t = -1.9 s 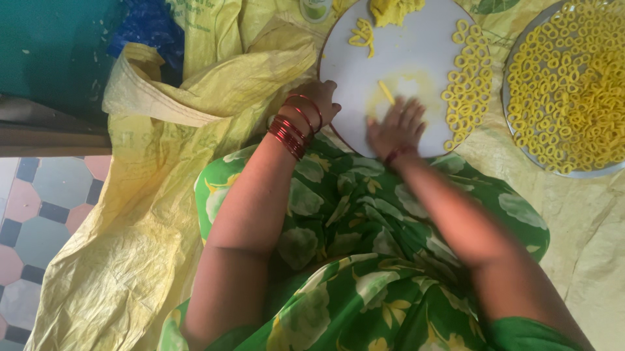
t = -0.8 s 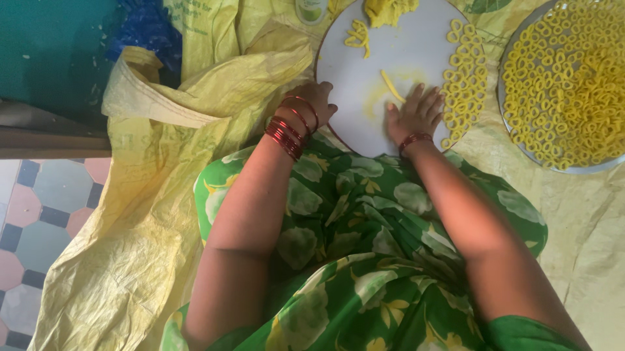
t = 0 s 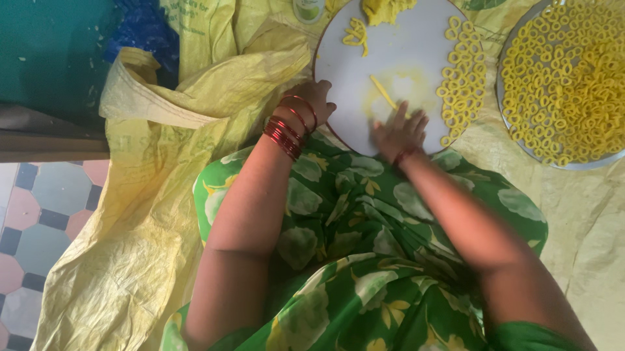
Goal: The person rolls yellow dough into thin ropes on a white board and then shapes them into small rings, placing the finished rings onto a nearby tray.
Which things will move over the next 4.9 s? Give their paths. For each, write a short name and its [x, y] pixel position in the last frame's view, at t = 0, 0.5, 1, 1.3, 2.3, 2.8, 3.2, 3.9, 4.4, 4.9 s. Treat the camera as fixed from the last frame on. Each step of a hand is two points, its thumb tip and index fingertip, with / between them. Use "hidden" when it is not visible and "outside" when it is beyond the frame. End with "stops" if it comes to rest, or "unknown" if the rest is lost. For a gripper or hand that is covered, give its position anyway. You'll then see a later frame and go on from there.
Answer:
long yellow dough rope: [392, 104] [388, 109] [401, 95] [388, 107] [385, 112] [390, 100] [380, 112] [380, 113] [388, 101] [380, 113]
right hand: [374, 122]/[406, 103] [359, 145]/[389, 120] [385, 104]/[418, 82] [359, 137]/[386, 113] [349, 143]/[370, 114] [360, 121]/[386, 94] [346, 135]/[369, 105] [336, 153]/[349, 119] [353, 121]/[374, 89] [357, 159]/[386, 127]

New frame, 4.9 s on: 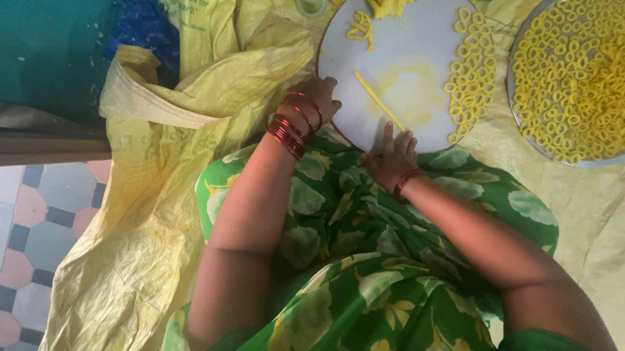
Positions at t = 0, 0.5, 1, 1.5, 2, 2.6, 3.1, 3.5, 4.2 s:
long yellow dough rope: [385, 109] [396, 99] [380, 107] [392, 102] [396, 98] [384, 106] [394, 102] [381, 109] [378, 108]
right hand: [362, 157]/[392, 123] [377, 128]/[408, 103] [359, 151]/[386, 123] [368, 140]/[395, 114] [376, 120]/[409, 98] [358, 156]/[386, 123] [368, 142]/[399, 112] [357, 154]/[383, 123] [351, 160]/[372, 126]

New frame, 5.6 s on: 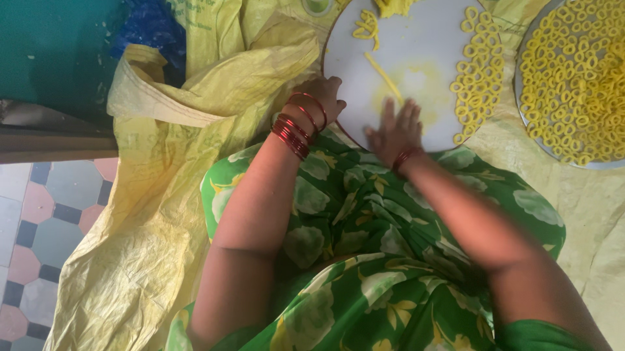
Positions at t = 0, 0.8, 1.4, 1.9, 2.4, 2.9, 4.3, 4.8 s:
long yellow dough rope: [397, 94] [399, 91] [379, 108] [390, 94] [374, 106] [372, 111] [388, 86] [370, 104]
left hand: [344, 104]/[335, 85] [343, 106]/[335, 86] [348, 102]/[337, 85] [347, 97]/[336, 81] [349, 96]/[337, 82] [346, 46]/[342, 20] [334, 31]/[331, 1] [337, 28]/outside
right hand: [366, 128]/[392, 98] [376, 116]/[404, 84] [344, 151]/[360, 114] [361, 120]/[381, 85] [349, 131]/[361, 96] [345, 145]/[348, 108] [356, 81]/[378, 45] [314, 120]/[323, 86]

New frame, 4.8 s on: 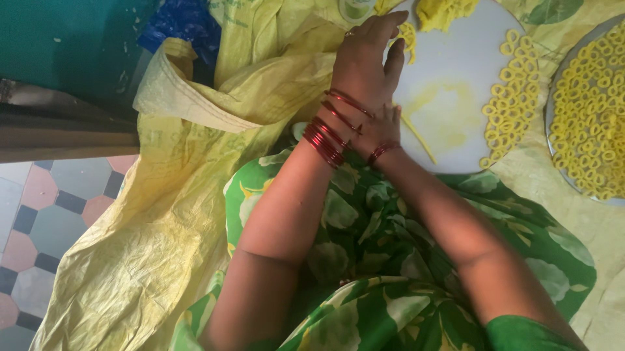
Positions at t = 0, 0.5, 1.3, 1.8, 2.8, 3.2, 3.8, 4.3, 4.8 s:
long yellow dough rope: [404, 121] [420, 110] [422, 110] [412, 116] [411, 132] [407, 122] [430, 118] [486, 72] [453, 75]
short yellow dough strip: hidden hidden hidden hidden hidden hidden [399, 113] [402, 136] [402, 136]
left hand: [401, 45]/[405, 14] [401, 41]/[403, 8] [402, 43]/[403, 12] [403, 41]/[404, 11] [409, 65]/[411, 47] [375, 104]/[391, 94] [408, 118]/[403, 110] [388, 124]/[386, 107] [386, 128]/[382, 107]
right hand: [344, 129]/[357, 94] [354, 99]/[389, 62] [349, 87]/[392, 44] [343, 98]/[361, 67] [417, 128]/[423, 120] [406, 122]/[409, 120] [441, 104]/[432, 101] [501, 67]/[502, 64] [405, 122]/[406, 125]

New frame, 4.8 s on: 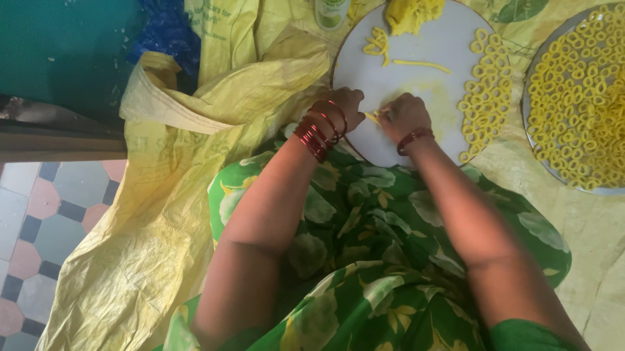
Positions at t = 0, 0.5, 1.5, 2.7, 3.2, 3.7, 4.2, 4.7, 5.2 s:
short yellow dough strip: [381, 118] [407, 103] [425, 103] [407, 103] [413, 100] [422, 94] [426, 94] [419, 98] [421, 92]
right hand: [383, 112]/[385, 116] [410, 98]/[415, 98] [403, 122]/[420, 87] [382, 123]/[395, 89] [387, 114]/[405, 83] [405, 106]/[428, 78] [411, 103]/[434, 76] [397, 108]/[410, 81] [439, 102]/[466, 74]

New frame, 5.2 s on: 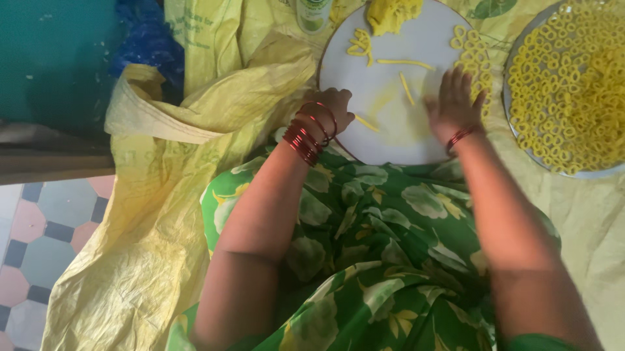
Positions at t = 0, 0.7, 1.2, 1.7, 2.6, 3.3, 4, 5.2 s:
short yellow dough strip: [407, 90] [412, 90] [405, 94] [396, 97] [406, 94] [403, 98] [405, 96] [416, 93]
right hand: [425, 98]/[450, 69] [403, 112]/[426, 83] [392, 116]/[416, 89] [374, 128]/[395, 99] [419, 109]/[448, 81] [377, 113]/[388, 79] [382, 112]/[399, 78] [399, 95]/[420, 67]

